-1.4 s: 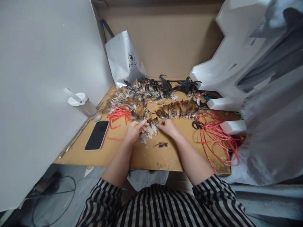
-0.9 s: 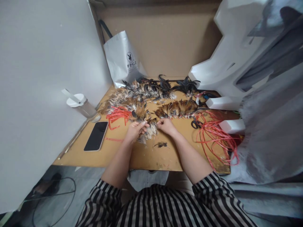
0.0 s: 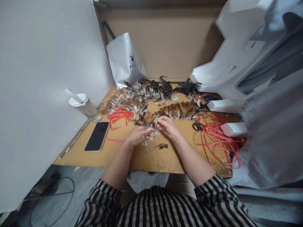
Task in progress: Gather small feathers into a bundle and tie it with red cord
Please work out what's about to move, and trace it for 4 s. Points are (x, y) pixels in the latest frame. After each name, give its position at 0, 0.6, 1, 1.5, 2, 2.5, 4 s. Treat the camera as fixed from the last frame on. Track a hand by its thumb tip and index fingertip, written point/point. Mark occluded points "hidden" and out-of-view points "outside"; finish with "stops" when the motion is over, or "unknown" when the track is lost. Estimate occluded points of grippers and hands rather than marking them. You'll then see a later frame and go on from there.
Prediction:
brown feather bundle: (148, 120) (147, 120) (140, 116) (147, 118) stops
small dark feather: (157, 120) (156, 120) (159, 114) (153, 120) hidden hidden hidden
left hand: (151, 130)/(154, 129) (151, 130)/(153, 130) (145, 124)/(146, 124) (150, 128)/(152, 128) stops
right hand: (158, 121)/(159, 121) (158, 120)/(159, 120) (161, 120)/(163, 117) (155, 124)/(153, 123) (153, 126)/(152, 124) (154, 125)/(154, 124) (157, 121)/(155, 124)

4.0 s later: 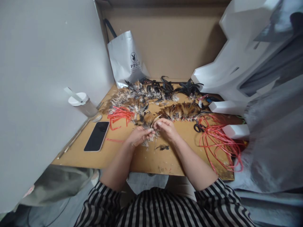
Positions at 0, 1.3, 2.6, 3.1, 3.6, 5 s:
brown feather bundle: (149, 120) (150, 119) (147, 118) (138, 113) (136, 111) (140, 115)
left hand: (152, 130)/(153, 131) (153, 129)/(154, 130) (151, 126)/(152, 127) (146, 122)/(147, 122) (142, 121)/(144, 120) (145, 125)/(147, 124)
right hand: (158, 122)/(156, 124) (154, 125)/(155, 125) (155, 125)/(156, 124) (157, 137)/(157, 138) (159, 141)/(156, 142) (156, 130)/(156, 130)

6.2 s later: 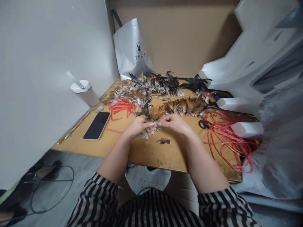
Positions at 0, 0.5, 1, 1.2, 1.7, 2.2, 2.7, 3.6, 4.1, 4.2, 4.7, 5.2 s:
brown feather bundle: (152, 114) (149, 111) (150, 111) (149, 111) (150, 111) (151, 111) (152, 112) (155, 112) (100, 99) (94, 99) (90, 102) (145, 99)
short red cord piece: (114, 131) (114, 131) (114, 131) (114, 131) (114, 131) (114, 131) (114, 131) (114, 131) (114, 131) (121, 134) (131, 117) (155, 113)
left hand: (156, 124)/(156, 126) (154, 120)/(155, 122) (154, 121)/(154, 123) (154, 121)/(155, 123) (155, 121)/(156, 123) (155, 121)/(156, 123) (157, 123)/(157, 127) (157, 122)/(155, 129) (113, 108)/(116, 107) (109, 109)/(111, 107) (105, 110)/(108, 109) (153, 108)/(154, 107)
right hand: (159, 124)/(161, 127) (156, 120)/(157, 122) (154, 119)/(155, 120) (154, 119)/(155, 119) (154, 118)/(156, 119) (154, 117)/(156, 118) (154, 119)/(156, 122) (152, 120)/(154, 121) (137, 129)/(136, 130) (131, 133)/(129, 133) (131, 121)/(133, 123) (157, 117)/(157, 119)

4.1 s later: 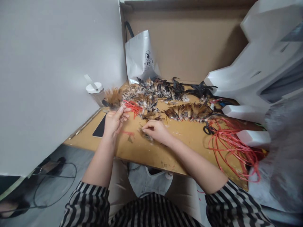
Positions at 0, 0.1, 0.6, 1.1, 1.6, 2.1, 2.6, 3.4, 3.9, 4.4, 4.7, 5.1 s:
brown feather bundle: (113, 100) (108, 100) (104, 101) (153, 102) (158, 107) (160, 108) (160, 109) (140, 103) (123, 104) (157, 107) (127, 100) (113, 101)
short red cord piece: (127, 133) (129, 134) (138, 119) (165, 114) (164, 118) (165, 118) (164, 119) (177, 109) (174, 115) (174, 115) (175, 111) (173, 114)
left hand: (124, 108)/(126, 107) (121, 109)/(122, 108) (117, 110)/(119, 109) (160, 111)/(161, 110) (161, 117)/(162, 117) (163, 119)/(164, 120) (162, 120)/(162, 121) (146, 111)/(145, 110) (127, 115)/(126, 116) (159, 117)/(160, 117) (134, 109)/(133, 107) (119, 107)/(118, 105)
right hand: (144, 129)/(143, 130) (138, 133)/(136, 133) (138, 122)/(140, 124) (163, 119)/(163, 122) (165, 115)/(164, 115) (164, 117)/(164, 117) (164, 118)/(164, 119) (181, 110)/(181, 112) (174, 114)/(175, 114) (170, 117)/(171, 117) stops

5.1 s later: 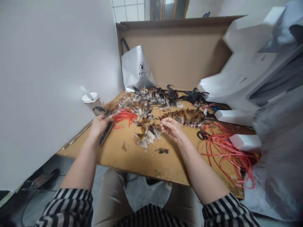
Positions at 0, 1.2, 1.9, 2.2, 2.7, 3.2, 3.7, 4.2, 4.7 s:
brown feather bundle: (107, 110) (143, 109) (152, 118) (152, 118) (152, 120) (155, 130) (162, 143) (159, 121) (154, 119)
short red cord piece: (160, 122) (159, 119) (158, 123) (157, 124) (154, 127) (154, 132) (155, 130) (155, 129) (156, 128)
left hand: (113, 115)/(112, 114) (145, 119)/(148, 118) (155, 127)/(156, 127) (156, 128)/(155, 130) (156, 130)/(153, 134) (162, 140)/(156, 145) (163, 148)/(158, 150) (160, 131)/(157, 137) (155, 125)/(154, 131)
right hand: (162, 122)/(163, 122) (162, 121)/(163, 121) (161, 121)/(161, 120) (160, 122)/(160, 120) (155, 127)/(155, 129) (156, 130)/(154, 131) (153, 138)/(153, 139) (157, 129)/(158, 130) (156, 127)/(159, 129)

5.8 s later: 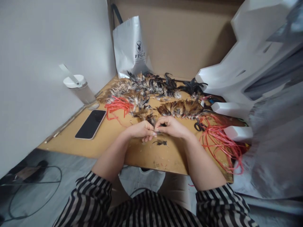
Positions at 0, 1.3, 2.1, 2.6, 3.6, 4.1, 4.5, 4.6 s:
brown feather bundle: (155, 127) (154, 112) (166, 131) (160, 116) (160, 111) (161, 109) (158, 112) (158, 112)
left hand: (158, 135)/(155, 139) (155, 118)/(154, 121) (157, 136)/(155, 141) (155, 125)/(153, 129) (157, 123)/(157, 127) (157, 121)/(158, 117) (157, 120)/(158, 120) (158, 120)/(157, 120)
right hand: (156, 130)/(156, 131) (157, 118)/(157, 119) (158, 131)/(158, 130) (156, 123)/(157, 123) (159, 118)/(163, 117) (161, 117)/(162, 117) (158, 119)/(160, 120) (157, 120)/(160, 120)

